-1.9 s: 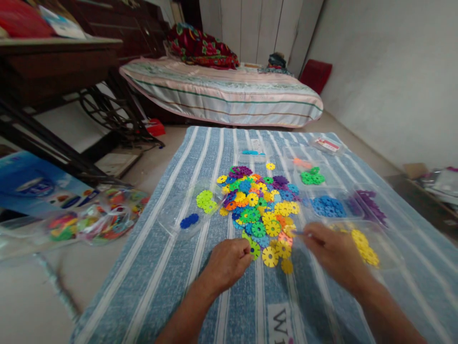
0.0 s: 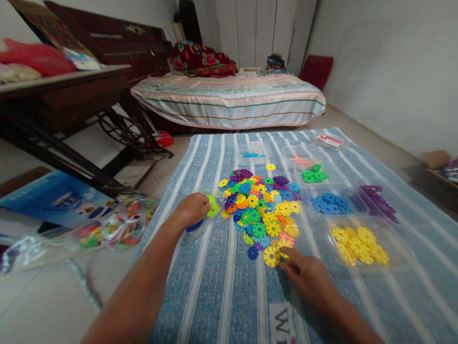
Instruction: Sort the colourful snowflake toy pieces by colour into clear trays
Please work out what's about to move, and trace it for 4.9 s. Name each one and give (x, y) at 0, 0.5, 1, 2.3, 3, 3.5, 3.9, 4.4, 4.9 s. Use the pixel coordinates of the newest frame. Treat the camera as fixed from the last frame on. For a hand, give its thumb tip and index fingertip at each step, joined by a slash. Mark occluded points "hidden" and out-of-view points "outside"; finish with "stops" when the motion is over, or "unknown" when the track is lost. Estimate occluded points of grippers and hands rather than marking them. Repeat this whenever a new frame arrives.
large yellow snowflake piece: (271, 256) (271, 255) (348, 234) hidden hidden hidden hidden hidden hidden
large yellow snowflake piece: (284, 247) (284, 247) (284, 247) (357, 231) hidden hidden hidden hidden hidden
small yellow snowflake piece: (288, 266) (288, 266) (288, 266) (288, 266) (286, 267) (275, 245) (318, 237) hidden hidden
left hand: (209, 207)/(207, 214) (237, 219)/(235, 225) (256, 245)/(253, 251) (251, 253)/(249, 255) (250, 254)/(250, 254) (251, 255)/(250, 255) (251, 256)/(252, 254) (248, 256)/(248, 257) (248, 260)/(247, 261)
right hand: (284, 263)/(277, 252) (276, 260)/(272, 249) (352, 235)/(349, 242) (358, 234)/(357, 240) (290, 268)/(290, 268) (278, 248)/(278, 246) (311, 240)/(316, 251) (294, 254)/(295, 258) (262, 257)/(257, 259)

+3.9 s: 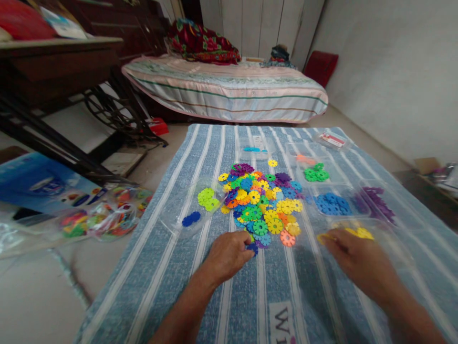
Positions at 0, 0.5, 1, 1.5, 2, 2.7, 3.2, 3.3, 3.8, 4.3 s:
small dark blue snowflake piece: (253, 249) (252, 250) (254, 252) (245, 240) (195, 219) hidden hidden hidden hidden hidden
green snowflake piece: hidden (259, 228) (259, 228) (259, 228) (259, 228) (257, 225) (293, 187) (318, 170) hidden hidden
green snowflake piece: hidden hidden hidden hidden hidden (252, 213) (251, 213) (251, 213) (244, 217) (241, 216)
left hand: (250, 254)/(251, 252) (248, 255)/(248, 255) (247, 258)/(247, 259) (239, 241)/(234, 252) (192, 218)/(187, 226) (246, 221)/(244, 225) (244, 221)/(245, 218) (245, 222)/(245, 218) (244, 225)/(245, 222) (241, 225)/(244, 211)
right hand: (314, 241)/(317, 251) (296, 254)/(295, 258) (262, 256)/(256, 257) (261, 258)/(257, 258) (263, 259)/(259, 262) (259, 231)/(259, 231) (300, 188)/(299, 195) (312, 174)/(312, 175) (254, 221)/(247, 213) (252, 220)/(244, 212)

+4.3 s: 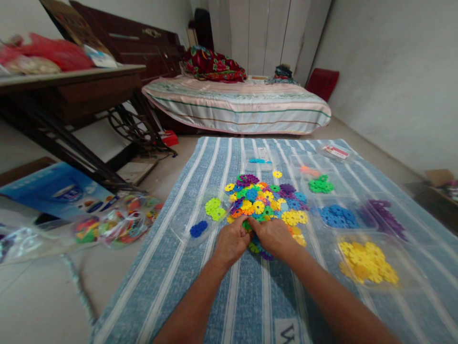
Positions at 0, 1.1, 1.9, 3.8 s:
green snowflake piece: (247, 226) (264, 213) hidden hidden
yellow snowflake piece: hidden (247, 227) (248, 223) (351, 251)
left hand: (247, 235)/(250, 220) (248, 235)/(247, 219) (249, 228)/(249, 222) (259, 237)/(259, 236)
right hand: (258, 230)/(250, 221) (273, 212)/(275, 217) (262, 231)/(264, 231) (339, 252)/(333, 251)

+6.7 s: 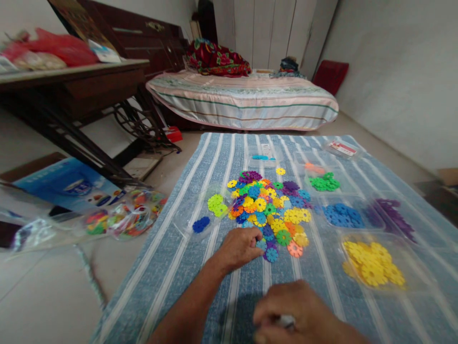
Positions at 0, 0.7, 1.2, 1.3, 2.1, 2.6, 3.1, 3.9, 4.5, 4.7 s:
light blue snowflake piece: (261, 245) (263, 242) (270, 250) (270, 250) (268, 248) (272, 149) hidden hidden hidden hidden
left hand: (261, 253)/(261, 246) (263, 250)/(257, 254) (268, 253)/(265, 259) (268, 252)/(265, 259) (267, 258)/(265, 254) (262, 244)/(263, 246) (255, 234)/(257, 238) (257, 242)/(257, 239) (256, 245)/(257, 246) (253, 241)/(256, 239)

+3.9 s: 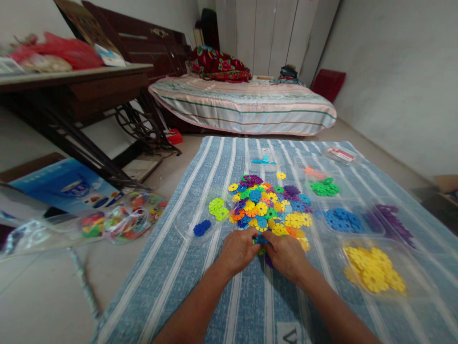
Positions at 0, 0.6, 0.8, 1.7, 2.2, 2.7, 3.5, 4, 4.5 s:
light blue snowflake piece: (260, 239) (261, 240) (261, 238) (250, 233) (252, 232) (261, 188) hidden hidden hidden
light blue snowflake piece: hidden hidden hidden hidden hidden hidden (263, 238) (267, 154) (268, 157)
left hand: (258, 246)/(259, 243) (258, 249)/(258, 250) (255, 245)/(257, 243) (250, 239)/(250, 230) (249, 240)/(249, 233) (251, 240)/(249, 235) (249, 243)/(250, 235) (250, 242)/(248, 242) (254, 239)/(252, 241)
right hand: (268, 244)/(262, 238) (269, 248)/(266, 250) (270, 246)/(269, 250) (261, 227)/(254, 226) (260, 229)/(258, 235) (262, 189)/(260, 191) (270, 248)/(269, 250) (269, 156)/(268, 156) unknown

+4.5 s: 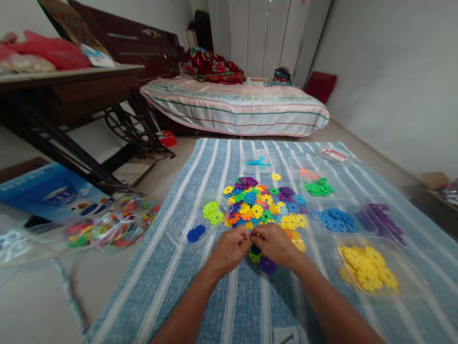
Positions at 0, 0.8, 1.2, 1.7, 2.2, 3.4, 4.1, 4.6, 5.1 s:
dark blue snowflake piece: hidden (256, 245) (255, 247) (258, 247) (207, 224) hidden hidden hidden hidden
dark blue snowflake piece: hidden hidden hidden hidden (267, 243) (263, 242) (203, 227) (201, 232) (199, 233)
left hand: (250, 243)/(248, 246) (255, 249)/(254, 247) (255, 254)/(256, 249) (256, 255)/(252, 257) (209, 221)/(205, 231) (260, 248)/(263, 242) (204, 217)/(201, 228) (206, 222)/(203, 223) (261, 260)/(256, 250)

